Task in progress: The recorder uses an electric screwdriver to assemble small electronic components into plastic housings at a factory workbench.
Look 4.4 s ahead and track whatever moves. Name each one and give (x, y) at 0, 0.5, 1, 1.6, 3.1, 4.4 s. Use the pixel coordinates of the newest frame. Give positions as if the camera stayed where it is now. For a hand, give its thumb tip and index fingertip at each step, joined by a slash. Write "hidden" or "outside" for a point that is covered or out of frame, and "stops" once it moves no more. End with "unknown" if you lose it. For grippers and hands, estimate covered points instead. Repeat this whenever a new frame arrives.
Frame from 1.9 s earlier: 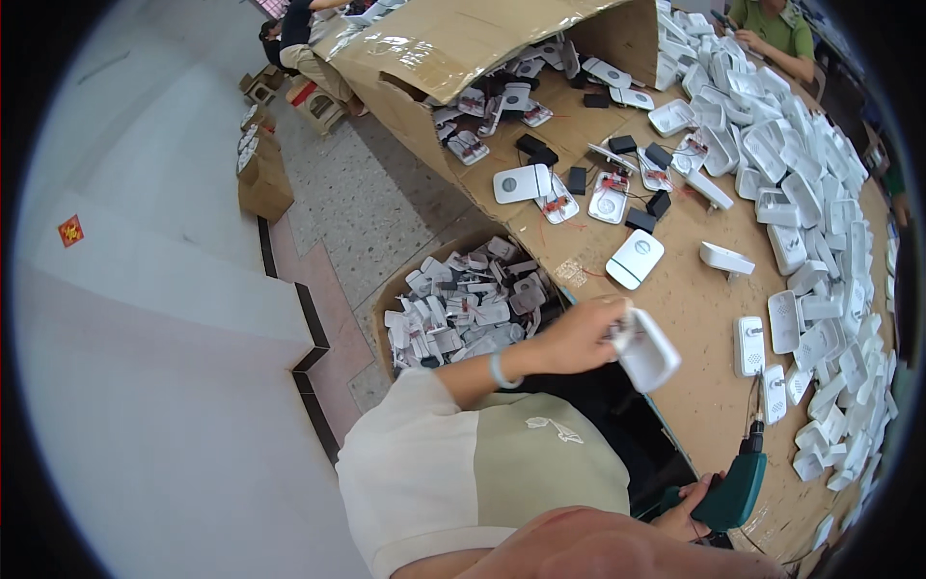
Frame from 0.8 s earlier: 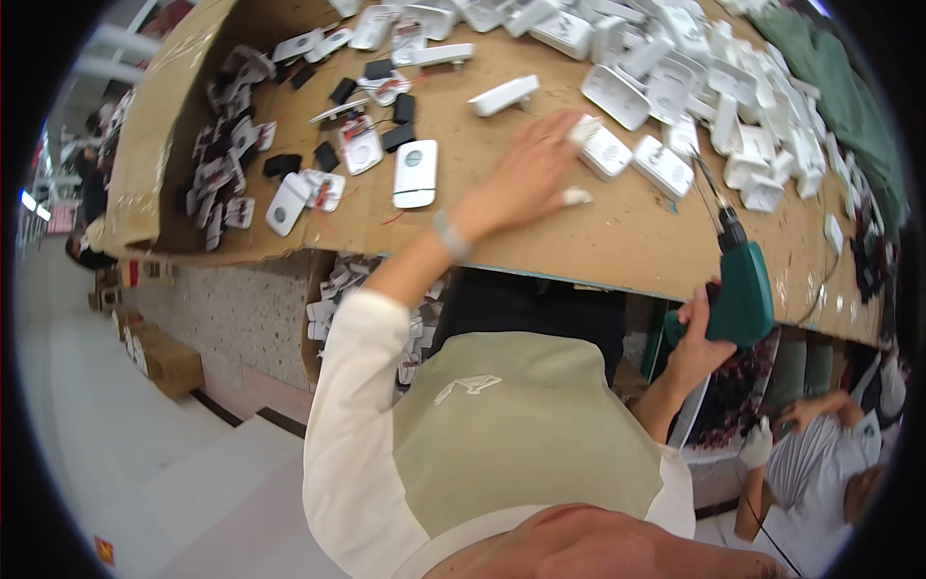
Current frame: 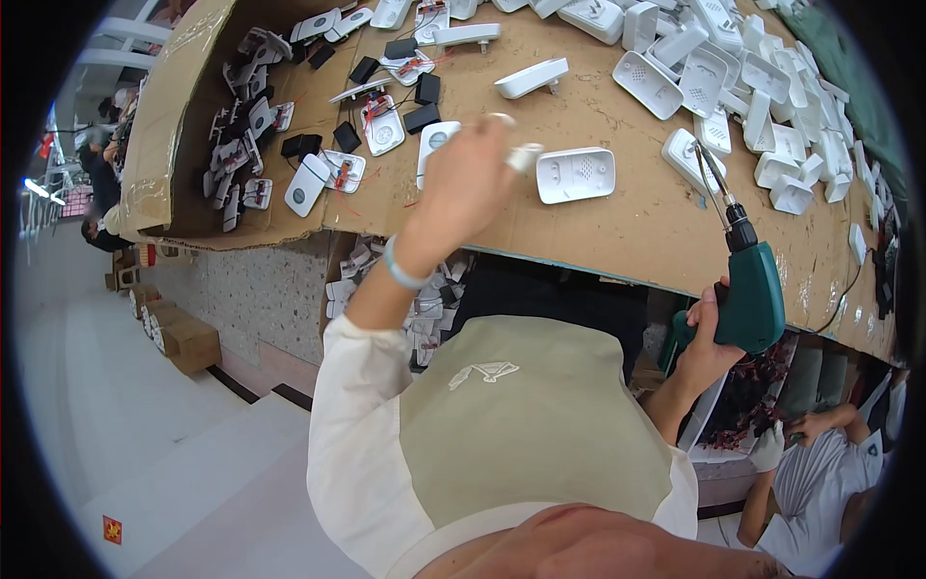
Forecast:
green electric gun-shaped tool: (751, 295) (745, 286) (734, 288) (673, 288) (636, 272) (677, 309)
white plastic housing: (576, 175) (576, 175) (576, 175) (562, 162) (586, 177) (578, 174)
white cover with circuit board and black block: (435, 151) (442, 162) (445, 152) (484, 170) (484, 178) (502, 178)
left hand: (529, 161)/(505, 134) (427, 163)/(417, 142) (448, 169)/(451, 158) (539, 201)/(537, 194) (554, 192)/(549, 183) (530, 218)/(533, 207)
right hand: (707, 290)/(727, 276) (703, 283)/(722, 268) (691, 287)/(712, 271) (640, 299)/(648, 287) (627, 290)/(640, 276) (651, 315)/(658, 309)

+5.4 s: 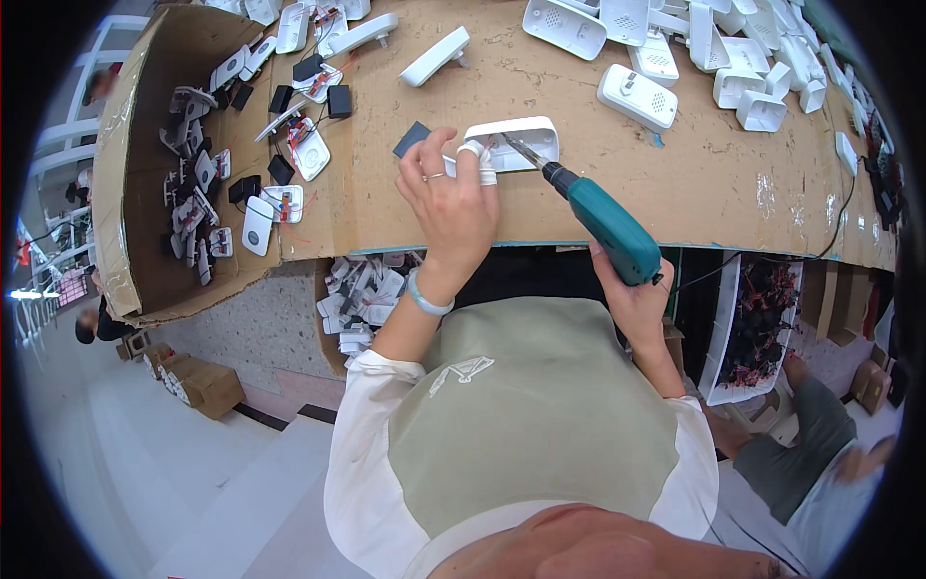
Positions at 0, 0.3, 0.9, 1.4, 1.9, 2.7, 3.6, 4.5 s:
green electric gun-shaped tool: (612, 229) (595, 221) (586, 220) (588, 224) (586, 225) (585, 230) (671, 271) (651, 270)
white plastic housing: (512, 145) (514, 145) (515, 145) (517, 146) (518, 146) (517, 148) (445, 165) hidden
white cover with circuit board and black block: (446, 165) (447, 164) (446, 165) (448, 164) (448, 164) (449, 165) (418, 241) hidden
left hand: (479, 165)/(474, 151) (481, 168)/(476, 152) (480, 169)/(476, 154) (482, 169)/(478, 153) (483, 168)/(479, 153) (484, 168)/(480, 153) (425, 195)/(420, 186) (425, 310)/(436, 303)
right hand: (595, 248)/(605, 228) (588, 243)/(599, 217) (588, 246)/(597, 224) (591, 249)/(599, 223) (590, 250)/(600, 223) (590, 252)/(601, 224) (644, 265)/(661, 249) (646, 254)/(664, 237)

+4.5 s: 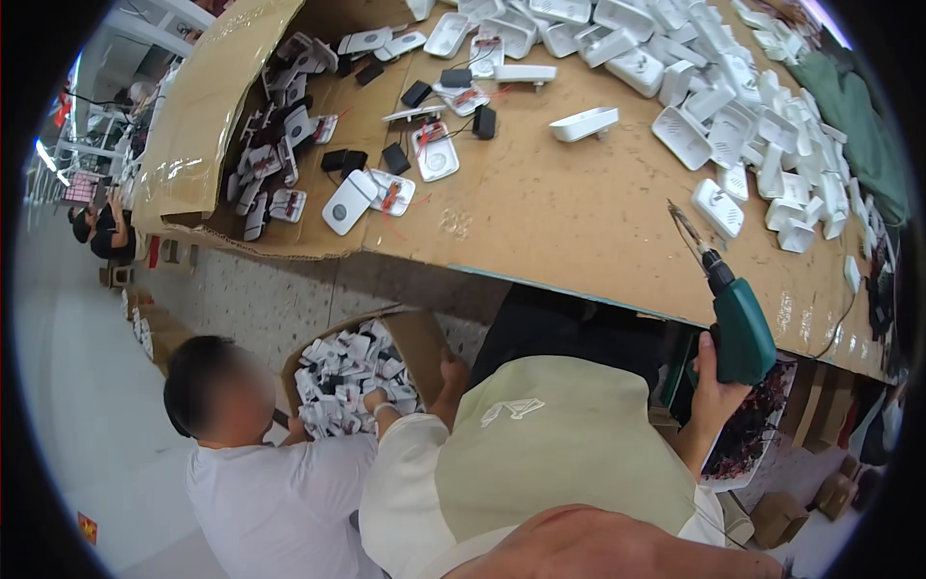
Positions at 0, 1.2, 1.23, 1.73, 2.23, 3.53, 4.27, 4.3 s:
green electric gun-shaped tool: (741, 330) (816, 355) (817, 362) (823, 320) hidden (817, 345) stops
large cardboard box: (239, 130) (239, 130) (239, 130) (239, 130) (239, 130) (339, 103) (507, 63) (506, 62)
left hand: (440, 347)/(453, 344) (541, 269)/(514, 233) (545, 268)/(520, 232) (539, 261)/(521, 229) (502, 283)/(482, 254) (289, 218)/(297, 182) (393, 159)/(369, 140) (418, 177)/(382, 160)
right hand: (708, 335)/(722, 326) (816, 351)/(815, 340) (819, 354)/(816, 346) (827, 314)/(822, 319) (814, 388)/(816, 367) outside (550, 39)/(495, 69) (544, 40)/(488, 71)

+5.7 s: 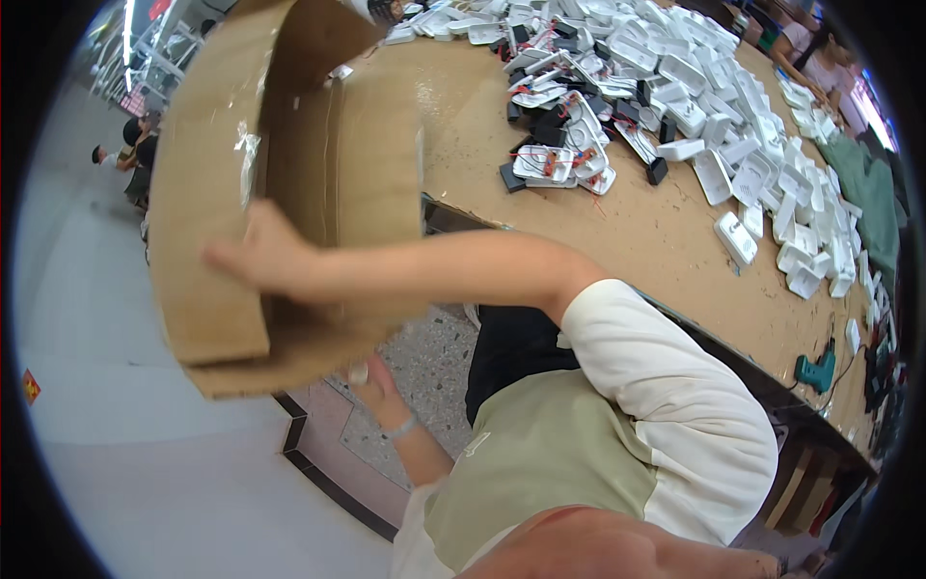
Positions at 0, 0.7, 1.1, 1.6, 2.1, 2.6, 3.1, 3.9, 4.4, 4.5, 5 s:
green electric gun-shaped tool: (817, 371) (817, 371) (817, 371) (817, 371) (818, 370) (830, 380) (806, 320) (802, 322) (795, 318) stops
large cardboard box: (297, 203) (429, 324) (424, 336) (452, 323) (507, 298) stops
white plastic housing: (735, 237) (735, 237) (735, 237) (735, 237) (735, 237) (711, 249) (682, 223) (670, 221) stops
white cover with circuit board and red wires: hidden hidden hidden hidden hidden (576, 150) (576, 150) (576, 150) (568, 119) (565, 107) (600, 110)
left hand: (352, 362)/(328, 340) (420, 412)/(405, 408) (403, 409)/(407, 406) (398, 376)/(380, 369) (653, 221)/(670, 192) (699, 257)/(709, 226) (684, 204)/(686, 184) (725, 331)/(729, 312) (551, 151)/(555, 134) (554, 141)/(555, 122) (594, 195)/(604, 188)
right hand: (206, 256)/(209, 240) (370, 386)/(378, 371) (638, 318)/(639, 311) (675, 329)/(682, 320) (808, 354)/(820, 397) (805, 374)/(840, 413) (776, 319)/(816, 353) (778, 322)/(779, 296) (766, 318)/(775, 293) (767, 320)/(776, 295) (758, 325)/(769, 296)

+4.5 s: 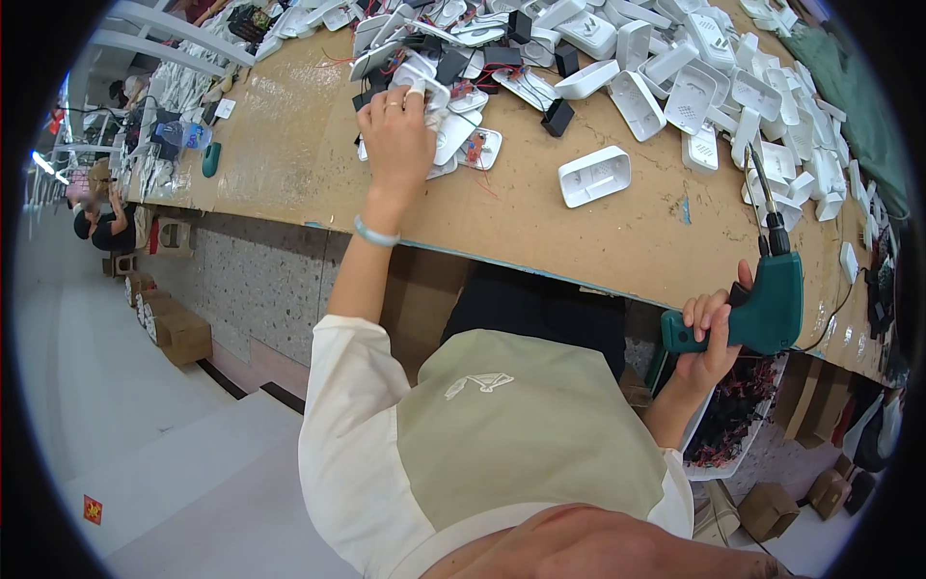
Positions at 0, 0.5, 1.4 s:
green electric gun-shaped tool: (767, 305) (763, 308) (654, 336)
white cover with circuit board and black block: (480, 148) (475, 148) (497, 179)
white cover with circuit board and red wires: (421, 87) (442, 92) (442, 92)
left hand: (433, 120)/(427, 98) (488, 173)/(498, 162) (563, 208)/(563, 192)
right hand: (725, 304)/(741, 262) (712, 310)/(732, 264) (618, 340)/(639, 316)

